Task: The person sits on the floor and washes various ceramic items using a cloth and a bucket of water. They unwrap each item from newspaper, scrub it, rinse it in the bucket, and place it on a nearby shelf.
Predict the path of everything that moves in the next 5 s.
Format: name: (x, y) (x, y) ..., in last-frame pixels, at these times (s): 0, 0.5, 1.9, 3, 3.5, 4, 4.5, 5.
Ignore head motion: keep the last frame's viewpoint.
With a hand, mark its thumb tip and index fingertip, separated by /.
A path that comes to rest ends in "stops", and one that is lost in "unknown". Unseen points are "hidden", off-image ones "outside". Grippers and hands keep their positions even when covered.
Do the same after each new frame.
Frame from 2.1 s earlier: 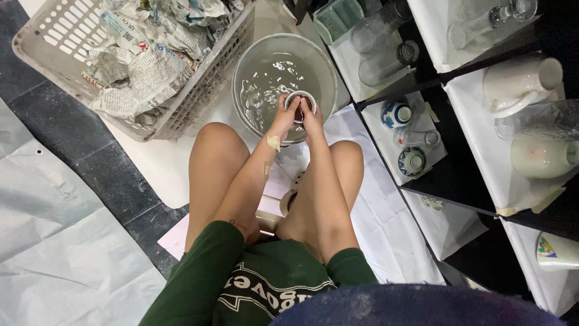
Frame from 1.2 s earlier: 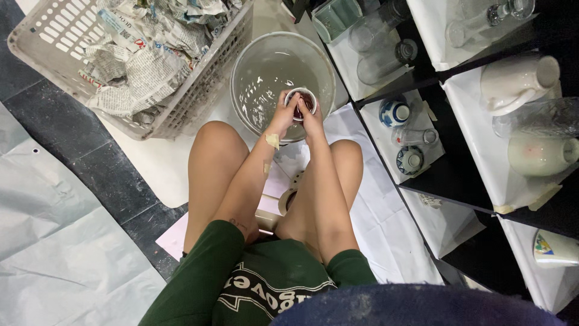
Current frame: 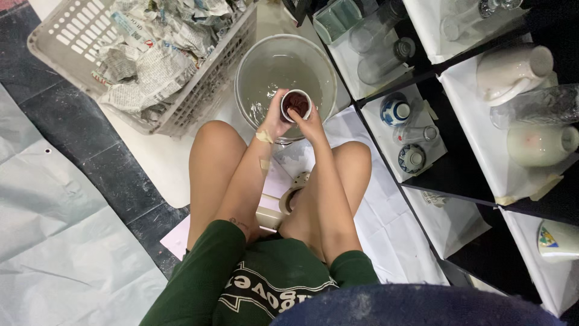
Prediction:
blue patterned ceramic cup: (296, 106) (288, 103) (291, 94) (308, 103) (300, 110) (285, 112) (422, 125) (519, 184)
dark maroon cloth: (296, 105) (288, 103) (293, 104) (319, 117) (319, 115) (315, 123) (290, 116) (294, 120)
left hand: (285, 90)/(295, 96) (278, 89)/(292, 93) (297, 104)/(286, 79) (320, 114)/(303, 84) (311, 117)/(295, 100) (284, 104)/(284, 104) (407, 138)/(403, 93) (477, 190)/(511, 154)
right hand: (289, 110)/(298, 96) (298, 102)/(304, 100) (299, 105)/(311, 92) (336, 101)/(312, 95) (317, 104)/(313, 100) (323, 107)/(313, 111) (303, 106)/(295, 114) (293, 113)/(288, 118)

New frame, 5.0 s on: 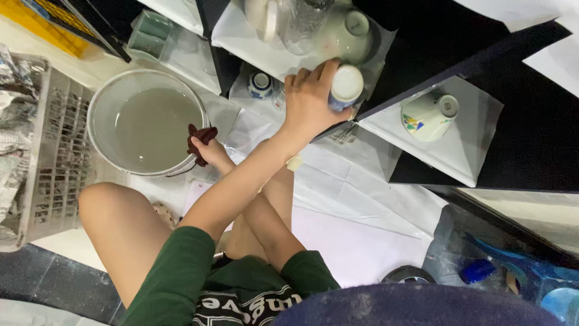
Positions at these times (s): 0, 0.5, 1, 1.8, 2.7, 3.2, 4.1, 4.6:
blue patterned ceramic cup: (345, 89) (359, 76) stops
dark maroon cloth: (201, 142) (200, 141) (230, 128) (202, 135) (198, 136) stops
pile of crumpled newspapers: (14, 136) (14, 136) (14, 136) (61, 151) (53, 157) (72, 160) (63, 164) (66, 171)
left hand: (346, 109)/(338, 62) (354, 97)/(326, 45) (86, 183)/(80, 173) (63, 207)/(53, 207) (15, 219)/(28, 219) (131, 205)/(127, 210) (118, 191)/(117, 194) (107, 188)/(108, 189)
right hand: (193, 138)/(197, 143) (186, 139)/(198, 143) (222, 122)/(222, 121) (196, 131)/(202, 130) (190, 134)/(200, 135) (189, 136)/(200, 137) (191, 139)/(202, 138) (193, 140)/(203, 138)

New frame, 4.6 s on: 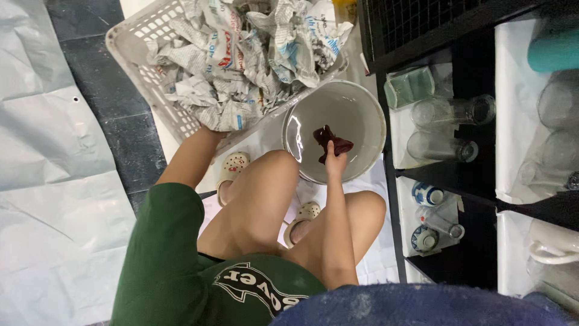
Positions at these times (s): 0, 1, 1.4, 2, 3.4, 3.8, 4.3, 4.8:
pile of crumpled newspapers: (244, 63) (244, 43) (229, 55) (233, 54) (229, 69) (230, 55) (219, 46) (258, 109)
left hand: (245, 101)/(243, 101) (212, 116)/(210, 114) (287, 75)/(290, 33) (251, 78)/(242, 37) (233, 57)/(226, 41) (269, 90)/(262, 79) (261, 76)/(264, 74) (256, 46)/(252, 35)
right hand: (331, 141)/(333, 145) (332, 139)/(332, 143) (331, 145)/(332, 147) (332, 149)/(333, 156) (322, 146)/(326, 146) (319, 146)/(324, 147) (317, 143)/(322, 144) (357, 147)/(356, 144)

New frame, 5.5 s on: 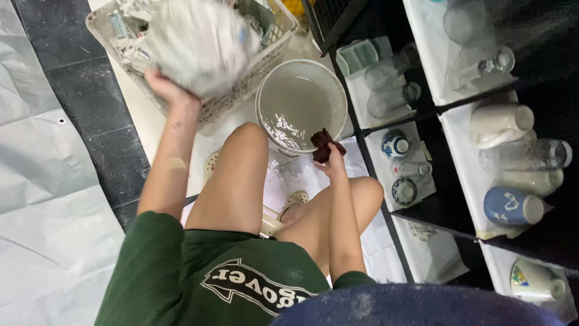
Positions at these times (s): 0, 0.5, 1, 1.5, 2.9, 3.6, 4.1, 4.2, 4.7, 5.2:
dark maroon cloth: (326, 146) (327, 150) (325, 149) (323, 151) (309, 156) stops
crumpled newspaper wrapping sheet: (199, 45) (283, 169) (269, 141) (251, 122) (326, 113) (323, 115) (329, 119) (330, 118) (323, 114) (325, 122)
left hand: (156, 66)/(171, 57) (273, 192)/(269, 184) (268, 168)/(261, 163) (261, 149)/(250, 146) (281, 124)/(289, 94) (307, 108)/(308, 105) (310, 110)/(299, 106) (311, 111)/(300, 102) (304, 109)/(301, 108) (306, 118)/(307, 107)
right hand: (329, 143)/(325, 145) (332, 147)/(331, 148) (328, 150)/(327, 150) (328, 153)/(325, 154) (333, 139)/(342, 133) (329, 138)/(334, 131) (333, 139)/(341, 134) (333, 140)/(343, 134) (330, 135)/(334, 132) (322, 136)/(341, 139)

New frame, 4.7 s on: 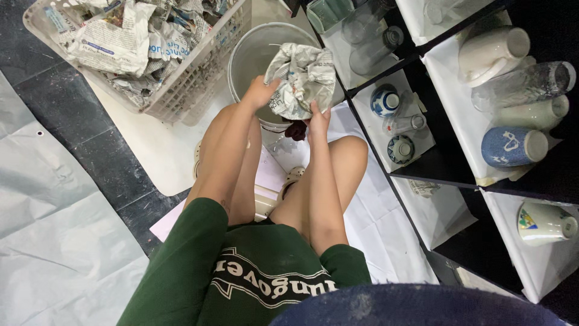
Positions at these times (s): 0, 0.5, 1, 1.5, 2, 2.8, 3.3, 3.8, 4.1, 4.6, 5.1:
white ceramic bowl with blue lines: hidden hidden hidden hidden hidden hidden hidden (323, 83) (317, 84) (304, 87) (295, 87)
crumpled newspaper wrapping sheet: (301, 81) (305, 89) (300, 85) (292, 70) (289, 88) (297, 100) (292, 79) (146, 46) (94, 32) (132, 52) (133, 52)
left hand: (279, 79)/(277, 78) (283, 87)/(282, 76) (276, 84)/(274, 79) (255, 69)/(255, 69) (264, 83)/(260, 75) (274, 88)/(276, 81) (259, 70)/(245, 76) (105, 29)/(82, 22) (124, 65)/(126, 59) (167, 103)/(169, 92) (161, 67)/(162, 64)
right hand: (313, 102)/(318, 98) (306, 105)/(326, 104) (292, 112)/(297, 103) (335, 99)/(333, 102) (311, 108)/(312, 101) (311, 111)/(312, 106) (317, 110)/(316, 105) (326, 107)/(322, 105) (322, 107)/(318, 108) (315, 106)/(312, 109) (309, 103)/(306, 107)

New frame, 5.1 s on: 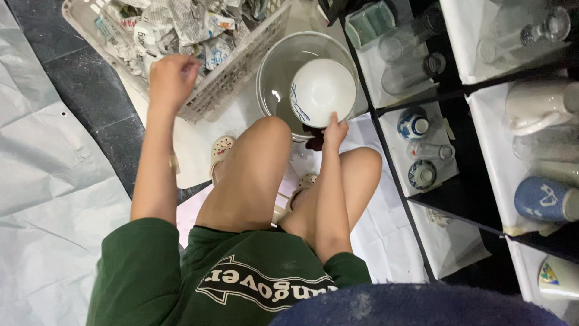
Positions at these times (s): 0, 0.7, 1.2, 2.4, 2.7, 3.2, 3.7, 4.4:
dark maroon cloth: (315, 139) (321, 134) (333, 129) (331, 126) (328, 125) (313, 127) (322, 113) (318, 89)
white ceramic bowl with blue lines: (323, 93) (338, 93) (323, 77) (311, 78) (304, 80) (289, 77) (304, 94) (307, 89)
left hand: (196, 66)/(197, 63) (292, 125)/(289, 107) (289, 125)/(290, 116) (315, 114)/(292, 89) (293, 104)/(280, 87) (282, 101)/(272, 89) (288, 108)/(280, 82) (292, 115)/(282, 90)
right hand: (335, 111)/(331, 115) (353, 110)/(361, 109) (327, 97)/(333, 75) (316, 105)/(314, 100) (312, 105)/(310, 104) (312, 125)/(324, 116) (333, 100)/(336, 95) (302, 109)/(311, 98)

